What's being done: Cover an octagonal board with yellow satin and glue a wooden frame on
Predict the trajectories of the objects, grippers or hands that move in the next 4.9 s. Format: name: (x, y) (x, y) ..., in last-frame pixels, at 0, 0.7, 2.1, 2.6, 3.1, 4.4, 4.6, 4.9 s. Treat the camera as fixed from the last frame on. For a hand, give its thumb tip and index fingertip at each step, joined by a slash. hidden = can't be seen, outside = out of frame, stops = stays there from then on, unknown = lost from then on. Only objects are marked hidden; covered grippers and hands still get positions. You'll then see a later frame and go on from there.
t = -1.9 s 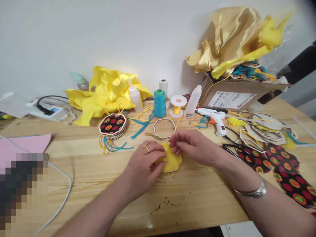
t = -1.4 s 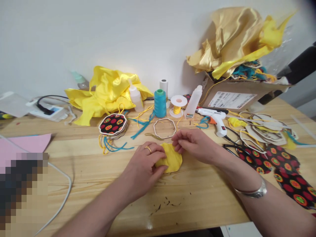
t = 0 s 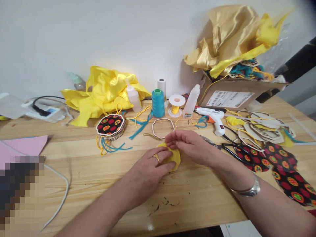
left hand: (162, 168)/(177, 166) (159, 169)/(177, 166) (161, 169)/(177, 166) (154, 153)/(155, 152) (150, 148)/(149, 153) (162, 162)/(170, 163) (159, 163)/(172, 162) (154, 164)/(173, 162)
right hand: (177, 146)/(166, 142) (190, 147)/(182, 151) (170, 138)/(168, 140) (170, 138)/(167, 140) (169, 138)/(166, 140) (175, 136)/(172, 140) (175, 140)/(171, 146) (179, 137)/(176, 143)

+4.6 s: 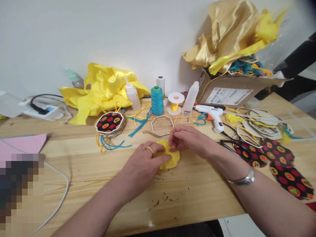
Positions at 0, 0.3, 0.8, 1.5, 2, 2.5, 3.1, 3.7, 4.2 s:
yellow satin-covered octagonal board: (167, 155) (167, 154) (167, 154) (167, 154) (166, 155) (166, 155) (166, 155) (164, 148) (163, 148)
left hand: (158, 159)/(171, 159) (153, 161)/(172, 159) (154, 161)/(171, 158) (166, 161)/(170, 153) (166, 161)/(167, 151) (153, 146)/(156, 140) (156, 152)/(162, 147) (163, 161)/(157, 135) (163, 160)/(156, 130)
right hand: (174, 137)/(170, 143) (178, 134)/(174, 140) (180, 131)/(177, 135) (172, 141)/(164, 145) (174, 143)/(166, 148) (175, 142)/(167, 147) (176, 142)/(167, 147) (184, 133)/(173, 134) (184, 136)/(174, 132)

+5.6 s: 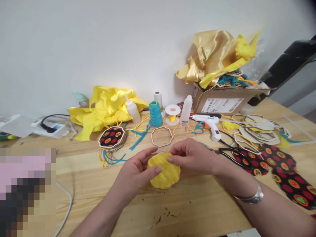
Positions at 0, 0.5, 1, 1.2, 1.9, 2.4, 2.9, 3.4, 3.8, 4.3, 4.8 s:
yellow satin-covered octagonal board: (164, 170) (164, 177) (163, 173) (163, 175) (161, 183) (161, 183) (161, 184) (162, 177) (161, 178) (160, 178) (155, 169)
left hand: (161, 166)/(158, 149) (161, 163)/(164, 160) (157, 160)/(162, 157) (160, 164)/(162, 158) (163, 169)/(164, 173) (161, 164)/(164, 171) (163, 168)/(164, 171) (163, 167)/(165, 166) (162, 165)/(164, 170) (162, 164)/(163, 171) (153, 158)/(157, 157)
right hand: (169, 160)/(172, 166) (167, 156)/(175, 170) (167, 164)/(170, 170) (167, 166)/(171, 171) (165, 175)/(172, 181) (165, 173)/(171, 180) (166, 174)/(174, 180) (166, 167)/(172, 173) (165, 166)/(173, 173) (162, 160)/(171, 169) (163, 153)/(172, 168)

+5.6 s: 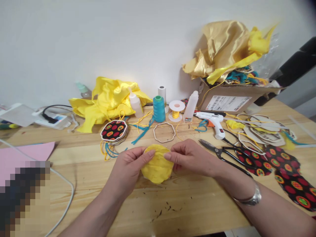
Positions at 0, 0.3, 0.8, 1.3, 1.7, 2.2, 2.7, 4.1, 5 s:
yellow satin-covered octagonal board: (157, 164) (157, 163) (159, 151) (159, 152) (166, 165) (169, 163) (167, 166) (168, 158) (169, 157)
left hand: (156, 152)/(160, 152) (157, 152)/(160, 151) (164, 161)/(164, 154) (164, 161)/(163, 155) (168, 175)/(172, 164) (167, 166)/(169, 152) (161, 155)/(165, 156) (158, 148)/(164, 157) (169, 169)/(166, 163)
right hand: (163, 156)/(173, 168) (164, 156)/(173, 168) (166, 146)/(175, 159) (163, 157)/(171, 165) (168, 150)/(169, 156) (169, 148)/(172, 154) (167, 153)/(173, 158) (169, 145)/(174, 151) (169, 144)/(174, 149)

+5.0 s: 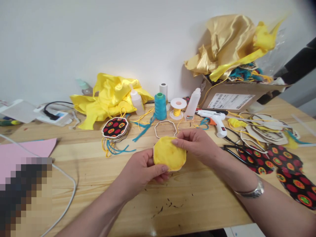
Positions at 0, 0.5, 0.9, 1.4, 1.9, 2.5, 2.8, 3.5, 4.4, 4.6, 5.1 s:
yellow satin-covered octagonal board: (170, 154) (168, 159) (167, 164) (165, 166) (164, 168) (166, 171) (159, 158) (163, 167) (163, 147) (161, 148) (160, 148)
left hand: (170, 166)/(167, 160) (167, 156)/(168, 146) (167, 157)/(166, 161) (161, 151)/(166, 157) (162, 154)/(164, 162) (164, 154)/(165, 162) (154, 144)/(160, 145) (164, 152)/(166, 154) (162, 150)/(163, 148) (166, 153)/(163, 144) (170, 159)/(164, 147)
right hand: (171, 142)/(176, 146) (170, 146)/(173, 152) (168, 152)/(173, 157) (167, 153)/(173, 159) (165, 154)/(172, 160) (165, 148)/(170, 158) (168, 139)/(174, 154) (167, 149)/(174, 160) (172, 137)/(176, 147) (170, 139)/(175, 149) (170, 141)/(175, 150)

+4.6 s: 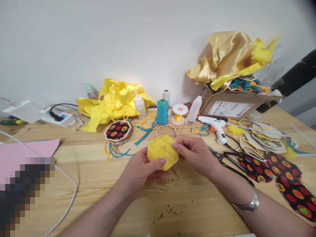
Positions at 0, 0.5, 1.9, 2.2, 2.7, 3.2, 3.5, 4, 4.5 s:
yellow satin-covered octagonal board: (163, 153) (162, 153) (163, 151) (163, 151) (163, 153) (170, 162) (171, 158) (169, 166) (169, 167)
left hand: (168, 158)/(165, 149) (172, 164)/(165, 152) (168, 159)/(165, 152) (167, 159)/(166, 153) (168, 161)/(165, 155) (172, 172)/(170, 162) (171, 163)/(171, 157) (162, 154)/(165, 156) (162, 155)/(166, 158)
right hand: (172, 145)/(176, 154) (172, 146)/(177, 156) (165, 160)/(172, 167) (165, 161)/(170, 167) (169, 153)/(177, 160) (171, 146)/(174, 152) (173, 143)/(176, 150) (169, 151)/(172, 157) (170, 149)/(172, 157)

